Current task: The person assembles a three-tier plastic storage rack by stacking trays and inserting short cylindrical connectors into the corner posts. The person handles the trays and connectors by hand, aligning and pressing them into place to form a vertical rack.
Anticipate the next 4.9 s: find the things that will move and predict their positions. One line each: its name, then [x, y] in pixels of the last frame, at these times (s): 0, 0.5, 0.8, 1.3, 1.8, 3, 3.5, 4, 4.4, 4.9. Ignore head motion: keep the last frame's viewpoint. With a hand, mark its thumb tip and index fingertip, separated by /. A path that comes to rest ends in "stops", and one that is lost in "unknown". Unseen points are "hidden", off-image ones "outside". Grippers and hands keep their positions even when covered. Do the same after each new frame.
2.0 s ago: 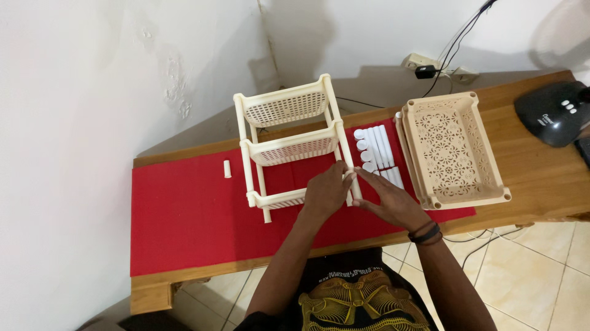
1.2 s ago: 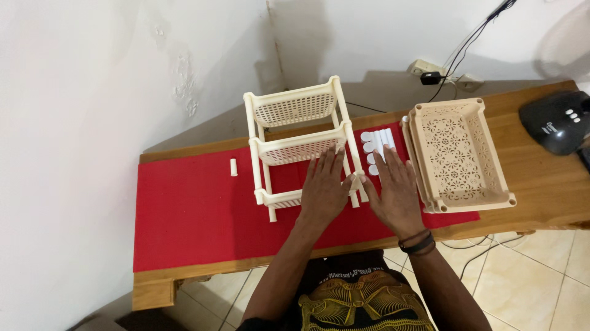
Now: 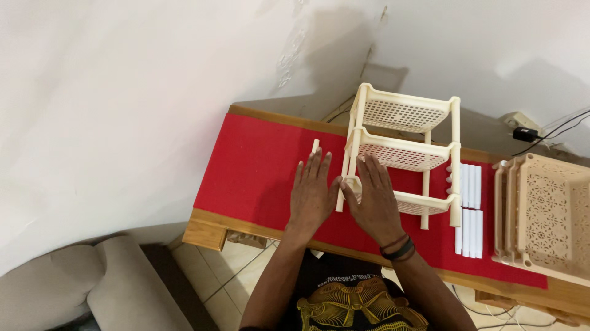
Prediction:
short cream plastic connector tube: [315, 146] [315, 146] [315, 146] [315, 146] [315, 146] [306, 131] [341, 137] [402, 163] [417, 193] [413, 207]
left hand: [339, 178]/[327, 153] [321, 173]/[317, 153] [310, 170]/[308, 155] [306, 162]/[301, 151] [304, 149]/[305, 146] [299, 136]/[302, 139] [334, 143]/[335, 144] [397, 168]/[396, 160] [416, 184]/[418, 193] [412, 198]/[417, 205]
right hand: [344, 185]/[362, 160] [324, 181]/[329, 155] [313, 178]/[317, 155] [307, 179]/[310, 156] [307, 170]/[309, 148] [298, 160]/[305, 137] [331, 169]/[339, 142] [397, 194]/[404, 170] [432, 212]/[421, 204] [424, 216]/[415, 211]

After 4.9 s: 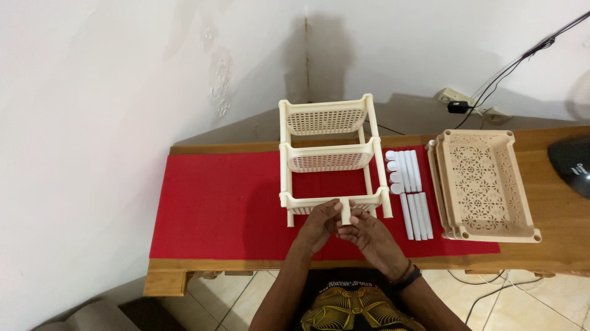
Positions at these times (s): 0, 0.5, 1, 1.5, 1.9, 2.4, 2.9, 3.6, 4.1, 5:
short cream plastic connector tube: [346, 211] [340, 209] [341, 208] [345, 202] [341, 200] [338, 202] [330, 211] [326, 217] [325, 214] [297, 221]
left hand: [340, 204]/[348, 208] [339, 203]/[343, 204] [334, 200]/[346, 205] [340, 209]/[343, 195] [332, 200]/[336, 190] [337, 205]/[337, 189] [333, 219]/[332, 207] [330, 223]/[330, 209] [326, 207]/[328, 204] [296, 216]/[300, 215]
right hand: [356, 218]/[349, 214] [352, 217]/[342, 210] [354, 205]/[342, 196] [348, 206]/[350, 191] [342, 215]/[347, 205] [338, 220]/[345, 215] [335, 215]/[340, 204] [335, 216]/[332, 209] [328, 230]/[331, 214] [308, 200]/[303, 195]

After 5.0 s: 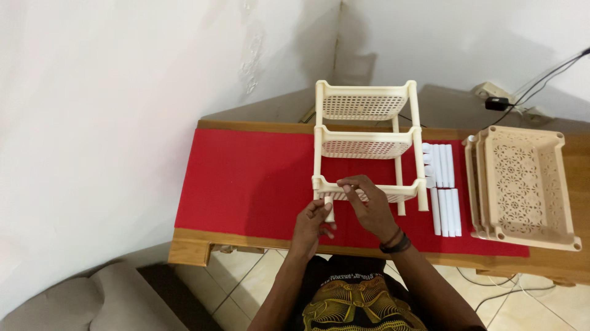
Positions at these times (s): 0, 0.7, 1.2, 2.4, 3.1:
short cream plastic connector tube: [329, 209] [317, 203] [318, 198] stops
left hand: [329, 204]/[331, 202] [315, 198]/[321, 201] [316, 192]/[322, 195] [317, 191]/[308, 178] [325, 216]/[318, 177]
right hand: [346, 188]/[340, 183] [328, 176]/[319, 174] [327, 177]/[315, 172] [327, 180]/[315, 175] [324, 179]/[321, 168]

